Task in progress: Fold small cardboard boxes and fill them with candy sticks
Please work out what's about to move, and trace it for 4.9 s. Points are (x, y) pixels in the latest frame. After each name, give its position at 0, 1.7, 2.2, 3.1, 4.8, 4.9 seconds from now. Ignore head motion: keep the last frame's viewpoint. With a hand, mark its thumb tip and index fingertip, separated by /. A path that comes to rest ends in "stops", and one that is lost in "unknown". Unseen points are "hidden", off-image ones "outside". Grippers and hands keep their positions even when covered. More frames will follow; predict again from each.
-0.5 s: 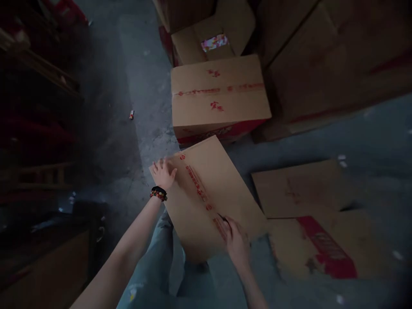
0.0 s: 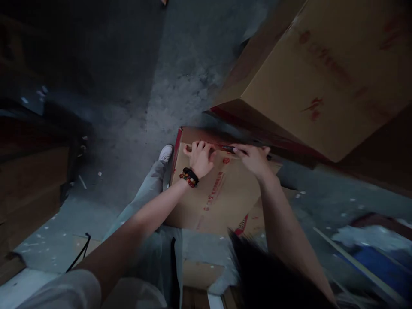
brown cardboard box with red printed tape: (219, 187) (217, 179) (216, 182) (224, 171) (227, 191) (229, 189)
black utility knife: (230, 149) (225, 150) (214, 189) (225, 260) (238, 176) (239, 171)
left hand: (214, 150)/(215, 148) (208, 141)/(210, 139) (207, 141)/(207, 137) (209, 142)/(205, 132) (222, 180)/(221, 174) (220, 181)/(218, 176)
right hand: (237, 145)/(231, 145) (225, 154)/(224, 154) (213, 192)/(212, 187) (221, 245)/(220, 242) (229, 177)/(235, 173) (228, 178)/(234, 174)

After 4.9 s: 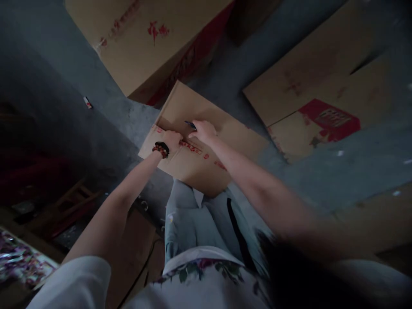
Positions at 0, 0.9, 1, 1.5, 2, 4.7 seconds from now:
brown cardboard box with red printed tape: (201, 142) (187, 168) (190, 171) (189, 163) (192, 159) (197, 161)
black utility knife: (192, 125) (212, 157) (218, 158) (191, 141) (197, 142) (203, 132)
left hand: (182, 148)/(179, 146) (195, 225)/(183, 207) (177, 209)/(158, 201) (179, 153)/(170, 140) (178, 148)/(177, 136) (211, 158)/(209, 154)
right hand: (191, 137)/(194, 130) (214, 168)/(218, 156) (215, 168)/(220, 158) (194, 150)/(193, 142) (200, 154)/(198, 147) (198, 142)/(201, 134)

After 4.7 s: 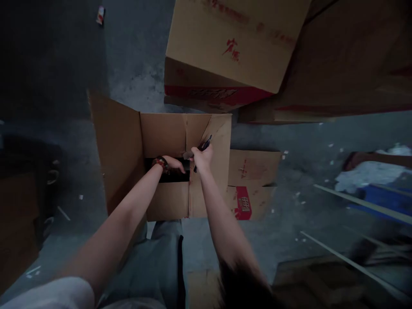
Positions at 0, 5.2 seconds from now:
brown cardboard box with red printed tape: (232, 47) (219, 64)
black utility knife: (204, 147) (250, 126)
left hand: (186, 173)/(185, 167) (252, 20)/outside
right hand: (193, 151)/(199, 147) (256, 124)/(246, 125)

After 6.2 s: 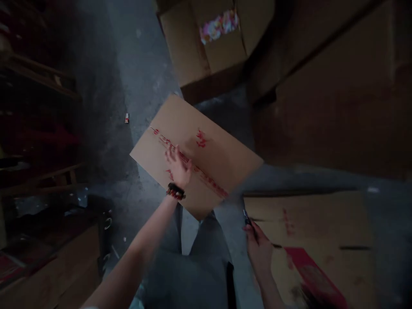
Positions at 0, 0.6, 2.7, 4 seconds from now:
brown cardboard box with red printed tape: (195, 157) (167, 160) (178, 159) (188, 162)
black utility knife: (248, 223) (157, 126) (225, 178) (222, 171)
left hand: (191, 159)/(178, 145) (147, 142)/(146, 142) (158, 138)/(151, 137) (179, 158)/(176, 137)
right hand: (248, 225)/(246, 220) (158, 124)/(158, 127) (210, 178)/(222, 176) (210, 168)/(206, 156)

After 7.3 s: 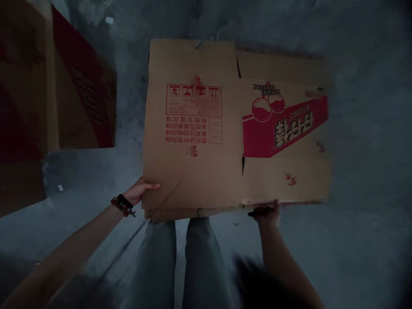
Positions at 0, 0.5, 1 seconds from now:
black utility knife: (259, 211) (367, 248) hidden

